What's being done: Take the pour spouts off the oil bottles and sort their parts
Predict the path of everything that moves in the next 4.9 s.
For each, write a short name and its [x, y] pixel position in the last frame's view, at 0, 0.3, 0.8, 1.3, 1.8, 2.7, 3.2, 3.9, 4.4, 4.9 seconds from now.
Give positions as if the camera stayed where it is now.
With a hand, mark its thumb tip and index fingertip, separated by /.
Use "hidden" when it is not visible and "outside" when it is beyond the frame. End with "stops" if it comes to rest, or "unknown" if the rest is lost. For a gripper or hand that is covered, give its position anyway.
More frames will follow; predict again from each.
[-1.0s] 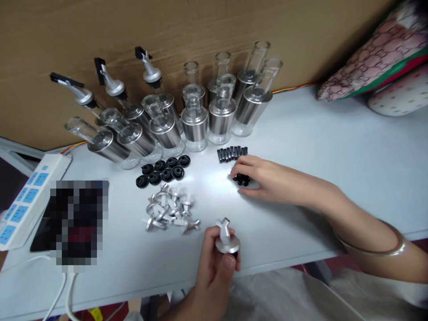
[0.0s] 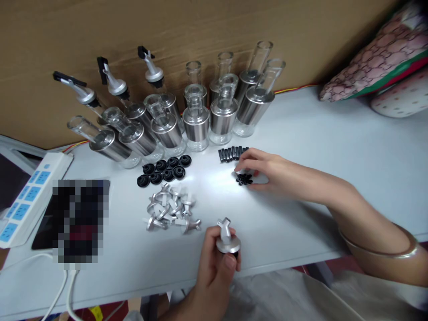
silver pour spout: [227, 239] [227, 238] [227, 237] [228, 235] [229, 218] [219, 234] [217, 222] [207, 222] [207, 221] [200, 214]
black ribbed rubber stopper: [232, 254] [233, 254] [231, 252] [221, 243] [217, 218] [208, 235] [157, 240] hidden hidden hidden
left hand: [228, 253]/[236, 237] [226, 252]/[234, 237] [223, 249]/[234, 236] [225, 245]/[215, 223] [219, 219]/[221, 214] [196, 223]/[205, 248] [151, 226]/[163, 245] [153, 168]/[153, 157] [153, 172]/[154, 163] [155, 171]/[155, 165]
right hand: [249, 182]/[236, 178] [250, 179]/[236, 177] [243, 186]/[236, 176] [223, 231]/[234, 229] [231, 212]/[250, 230] [227, 236]/[225, 231] [221, 222]/[216, 219] [217, 221]/[210, 220] [216, 217]/[218, 223] [216, 229]/[203, 217]

